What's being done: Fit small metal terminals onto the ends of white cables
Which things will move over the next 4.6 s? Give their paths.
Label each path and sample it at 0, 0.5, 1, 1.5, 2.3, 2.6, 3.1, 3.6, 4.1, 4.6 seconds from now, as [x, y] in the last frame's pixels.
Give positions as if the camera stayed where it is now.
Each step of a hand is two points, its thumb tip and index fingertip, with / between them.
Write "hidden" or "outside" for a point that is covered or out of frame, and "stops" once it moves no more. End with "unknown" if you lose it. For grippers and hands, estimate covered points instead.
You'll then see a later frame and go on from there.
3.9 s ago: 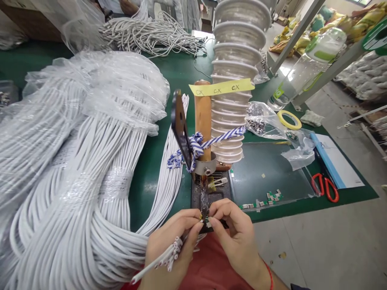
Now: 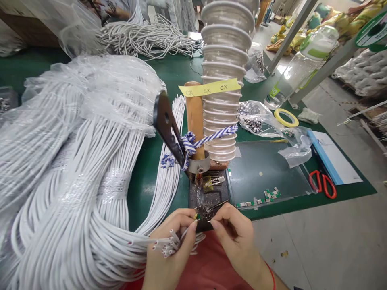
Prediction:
bunch of white cables: [169, 244] [176, 270] [184, 260] [177, 272] [169, 277] [166, 283] [205, 274] [176, 274] [176, 244] [170, 250]
small green connector board: [197, 215] [211, 241] [276, 275] [248, 253] hidden hidden hidden hidden hidden hidden
left hand: [192, 223]/[196, 234] [209, 245]/[209, 263] [208, 244]/[215, 258] [202, 254]/[208, 272] [202, 261]/[204, 274] [200, 267]/[203, 278] [231, 271]/[228, 282] [211, 256]/[210, 270] [203, 231]/[199, 252] [203, 237]/[203, 241]
right hand: [214, 220]/[214, 232] [212, 246]/[216, 250] [266, 269]/[269, 285] [249, 257]/[254, 264] [238, 259]/[232, 263] [243, 253]/[242, 258] [228, 279]/[244, 282] [211, 264]/[218, 268] [207, 237]/[208, 242] [212, 237]/[214, 247]

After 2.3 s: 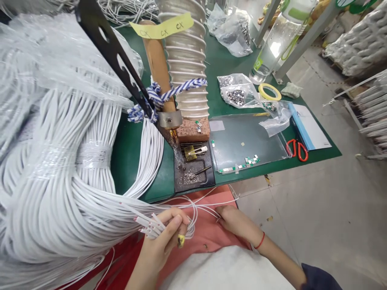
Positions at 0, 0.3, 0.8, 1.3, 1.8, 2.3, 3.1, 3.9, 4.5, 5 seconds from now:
bunch of white cables: [154, 226] [151, 231] [188, 224] [160, 224] [159, 203] [155, 209] [158, 208] [158, 205] [148, 207] [150, 205]
small green connector board: hidden hidden [220, 166] [220, 166] [220, 166] [220, 166] [221, 169] [215, 164] [179, 182] [181, 179]
left hand: [183, 213]/[187, 224] [182, 217]/[186, 227] [210, 219]/[209, 229] [191, 208]/[192, 220] [184, 190]/[181, 208] [185, 197]/[186, 201] [186, 195]/[192, 193] [181, 191]/[186, 206] [177, 188]/[181, 200] [176, 187]/[179, 199]
right hand: [224, 219]/[219, 223] [227, 213]/[226, 217] [204, 221]/[220, 226] [188, 210]/[196, 214] [186, 193]/[188, 199] [193, 194]/[194, 202] [228, 167]/[228, 170] [220, 165]/[220, 172] [190, 184]/[186, 186] [191, 183]/[187, 184]

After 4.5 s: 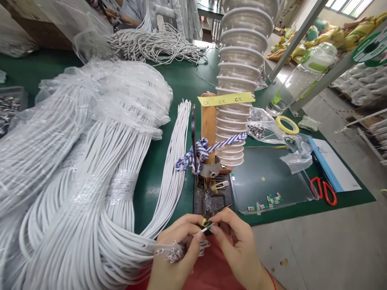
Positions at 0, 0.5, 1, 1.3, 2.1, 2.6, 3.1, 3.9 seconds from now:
bunch of white cables: [172, 254] [174, 250] [174, 249] [172, 257] [173, 250] [176, 246] [183, 243] [176, 240]
left hand: [202, 231]/[206, 247] [200, 228]/[204, 244] [200, 224]/[204, 237] [199, 226]/[206, 237] [200, 227]/[205, 241] [203, 229]/[200, 253] [205, 229]/[202, 254] [202, 222]/[203, 238]
right hand: [215, 226]/[211, 228] [215, 224]/[212, 225] [216, 219]/[219, 228] [215, 223]/[218, 231] [213, 225]/[210, 228] [212, 227]/[209, 225] [212, 234]/[210, 227] [218, 220]/[220, 229]

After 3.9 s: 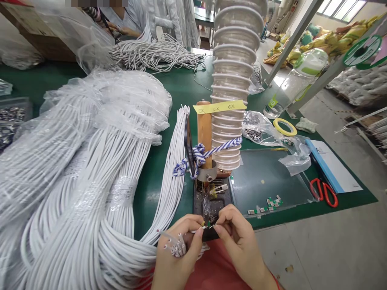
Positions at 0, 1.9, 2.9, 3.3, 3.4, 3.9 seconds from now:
bunch of white cables: [176, 246] hidden [188, 271] [177, 267] stops
small green connector board: [208, 225] [247, 263] hidden hidden hidden hidden
right hand: [218, 224]/[220, 233] [239, 272]/[243, 276] [229, 254]/[224, 271] [217, 247]/[216, 254] [216, 245]/[216, 253] [214, 248]/[214, 256]

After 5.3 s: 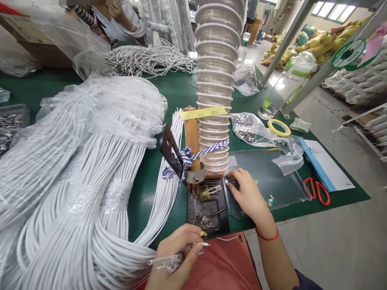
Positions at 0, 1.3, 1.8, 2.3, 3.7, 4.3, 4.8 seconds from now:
bunch of white cables: [171, 263] hidden hidden hidden [175, 277] [175, 272] [175, 272]
small green connector board: hidden [224, 178] [225, 183] [218, 222] [212, 240] [213, 233] [210, 232]
right hand: [230, 183]/[226, 181] [228, 177]/[222, 184] [229, 181]/[219, 183] [219, 222]/[213, 225] [215, 241]/[213, 250] [215, 236]/[214, 236] [215, 238]/[212, 233]

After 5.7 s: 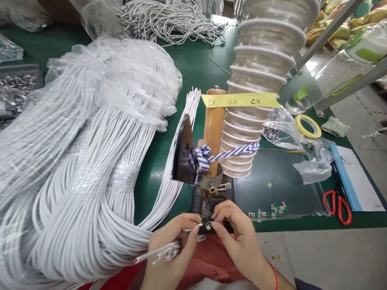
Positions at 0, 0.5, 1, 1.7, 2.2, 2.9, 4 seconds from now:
bunch of white cables: [167, 253] [165, 259] [165, 259] [165, 253] [166, 243] [172, 245] [171, 249]
right hand: [214, 221]/[218, 231] [211, 226]/[213, 235] [212, 226]/[213, 235] [212, 226]/[214, 235] [211, 223]/[209, 226] [209, 227]/[205, 220] [211, 225]/[211, 235]

